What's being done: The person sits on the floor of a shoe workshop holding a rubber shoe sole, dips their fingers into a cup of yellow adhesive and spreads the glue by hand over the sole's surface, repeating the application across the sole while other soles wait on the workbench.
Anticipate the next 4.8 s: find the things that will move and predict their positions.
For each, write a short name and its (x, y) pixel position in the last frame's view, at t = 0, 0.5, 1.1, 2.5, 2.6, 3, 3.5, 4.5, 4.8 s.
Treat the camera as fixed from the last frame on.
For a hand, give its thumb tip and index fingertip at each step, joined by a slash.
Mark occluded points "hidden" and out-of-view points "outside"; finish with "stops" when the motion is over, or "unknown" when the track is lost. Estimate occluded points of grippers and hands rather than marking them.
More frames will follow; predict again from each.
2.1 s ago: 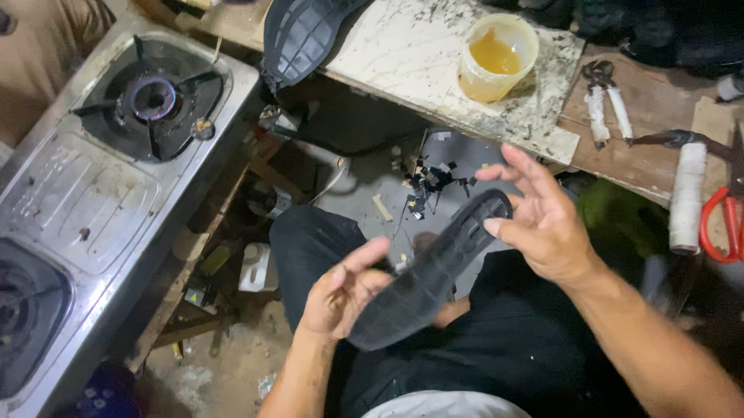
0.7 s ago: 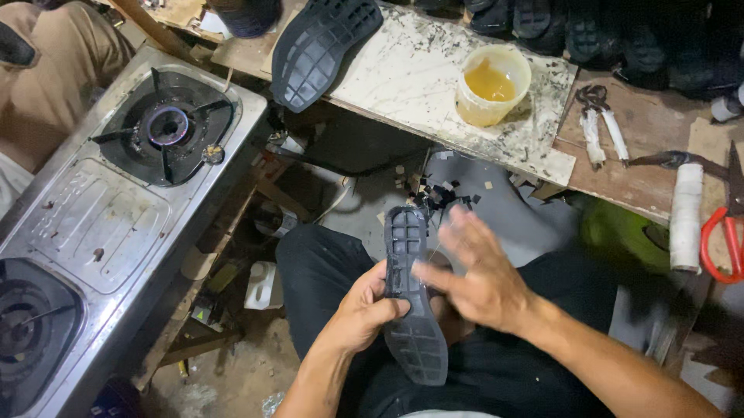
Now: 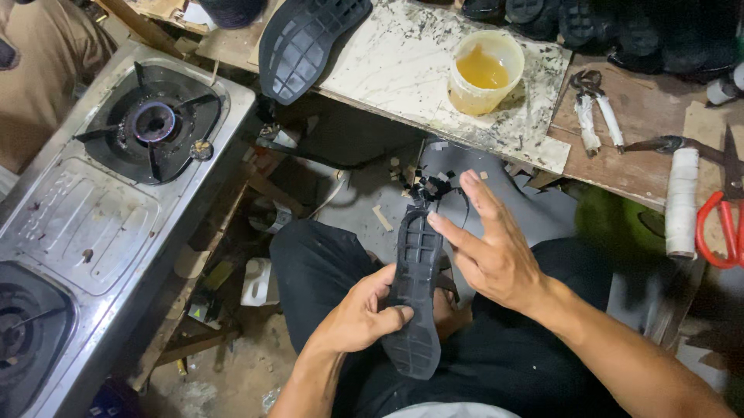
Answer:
black rubber shoe sole: (415, 293) (399, 269) (413, 278) (360, 227) (377, 232) (379, 314) (362, 307) (377, 277) (375, 268)
left hand: (407, 314)/(426, 270) (400, 282)/(407, 247) (407, 311)/(418, 259) (393, 261)/(371, 226) (415, 296)/(395, 241) (321, 286)/(392, 261) (290, 290)/(368, 246) (305, 250)/(383, 216) (311, 239)/(375, 206)
right hand: (460, 243)/(437, 219) (445, 296)/(429, 289) (445, 281)/(414, 254) (434, 279)/(431, 238) (433, 270)/(434, 214) (427, 257)/(404, 211) (467, 113)/(478, 113) (399, 287)/(385, 257) (381, 333)/(370, 297)

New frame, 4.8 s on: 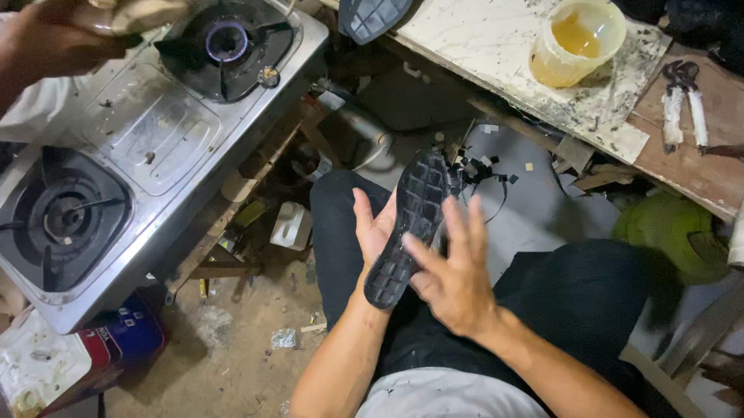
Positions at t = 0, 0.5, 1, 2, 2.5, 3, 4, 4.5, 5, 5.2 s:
black rubber shoe sole: (409, 229) (393, 218) (478, 202) hidden hidden hidden hidden hidden hidden hidden
left hand: (353, 188)/(422, 169) (342, 204)/(358, 156) (330, 186)/(310, 143) (391, 211)/(379, 186) (384, 181)/(380, 161) (405, 126)/(391, 117) (430, 177)/(440, 171) (433, 195)/(444, 220) (413, 195)/(435, 192) (419, 209)/(443, 208)
right hand: (407, 289)/(402, 254) (401, 301)/(416, 243) (500, 241)/(515, 200) (455, 67)/(478, 33) unknown

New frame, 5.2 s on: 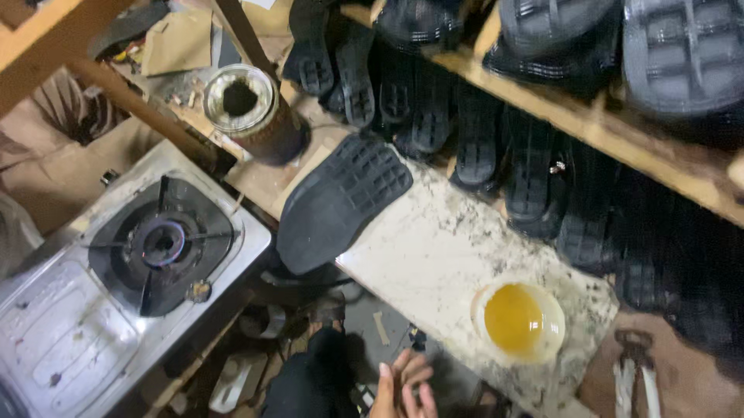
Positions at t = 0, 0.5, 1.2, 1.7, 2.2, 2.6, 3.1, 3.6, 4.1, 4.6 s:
black rubber shoe sole: (339, 203) (339, 203) (339, 203) (339, 203) (346, 191) (343, 190) outside outside outside outside
left hand: (381, 359)/(409, 349) (445, 413)/outside outside (379, 395)/outside (325, 221)/(292, 189) (324, 215)/(300, 198) (326, 373)/(327, 368) outside/(329, 413) outside/(390, 402) outside
right hand: (400, 368)/(427, 333) outside outside outside outside outside (493, 386)/(521, 340) (488, 295)/(513, 259) outside outside

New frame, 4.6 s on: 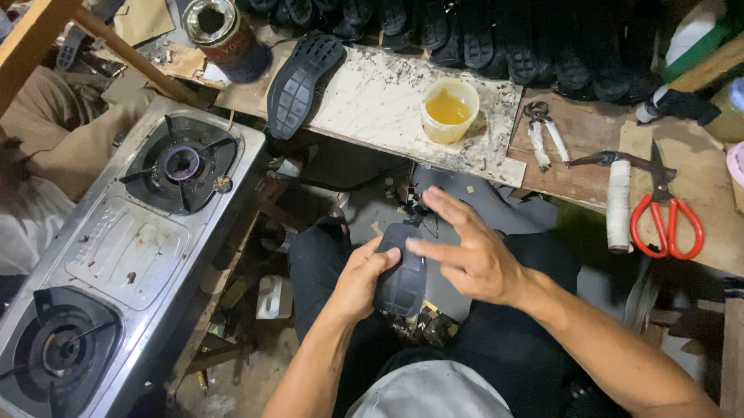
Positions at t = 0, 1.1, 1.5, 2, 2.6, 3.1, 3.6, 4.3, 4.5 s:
black rubber shoe sole: (401, 271) (391, 261) (377, 256) (376, 277) (389, 257) (362, 247) (375, 251) (345, 232) (350, 230)
left hand: (397, 254)/(412, 243) (396, 271)/(404, 243) (380, 258)/(385, 235) (383, 289)/(386, 249) (393, 277)/(400, 235) (369, 250)/(370, 214) (381, 264)/(386, 230) (385, 244)/(371, 215) (401, 268)/(395, 239)
right hand: (446, 253)/(413, 241) (441, 255)/(413, 233) (441, 268)/(415, 271) (435, 144)/(447, 109) (435, 262)/(405, 256) (436, 288)/(417, 280) (431, 271)/(407, 256) (430, 272)/(399, 263) (428, 252)/(424, 207)

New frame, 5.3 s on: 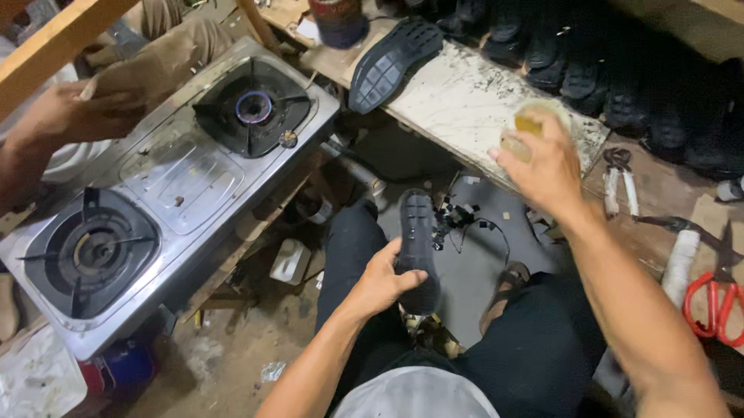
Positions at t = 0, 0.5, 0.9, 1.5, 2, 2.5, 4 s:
black rubber shoe sole: (417, 252) (410, 248) (433, 257) (428, 245) (426, 261) (411, 238) (395, 283)
left hand: (425, 277)/(428, 250) (408, 268)/(415, 229) (428, 273)/(442, 232) (429, 262)/(434, 231) (418, 277)/(432, 242) (412, 260)/(418, 220) (339, 250)/(415, 239)
right hand: (491, 163)/(504, 137) (514, 174)/(519, 170) (482, 236)/(456, 210) (453, 271)/(449, 238) (462, 271)/(437, 251) (462, 268)/(445, 264) (506, 162)/(522, 143)

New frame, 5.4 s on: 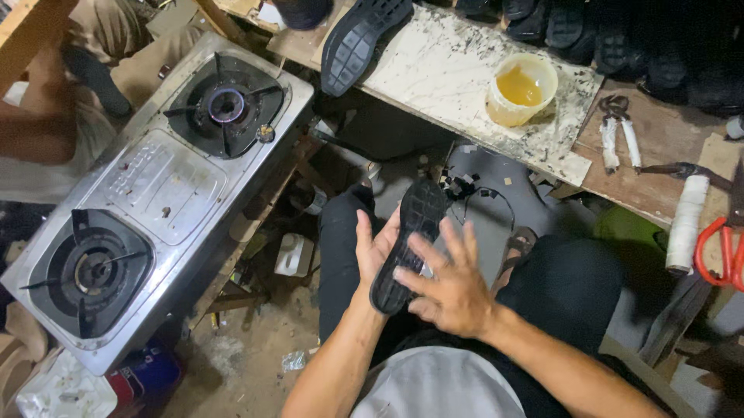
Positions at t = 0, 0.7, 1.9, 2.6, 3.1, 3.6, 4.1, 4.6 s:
black rubber shoe sole: (409, 246) (409, 249) (400, 225) (480, 183) hidden hidden hidden hidden
left hand: (361, 209)/(420, 197) (332, 225)/(413, 199) (363, 253)/(380, 204) (366, 211)/(341, 186) (348, 231)/(333, 209) (337, 252)/(331, 233) (339, 236)/(331, 215) (356, 201)/(360, 213)
right hand: (415, 292)/(403, 260) (441, 254)/(436, 224) (414, 308)/(437, 247) (504, 215)/(511, 194) (455, 108)/(471, 95) (443, 91)/(463, 71) (410, 193)/(417, 166) (438, 263)/(444, 238)

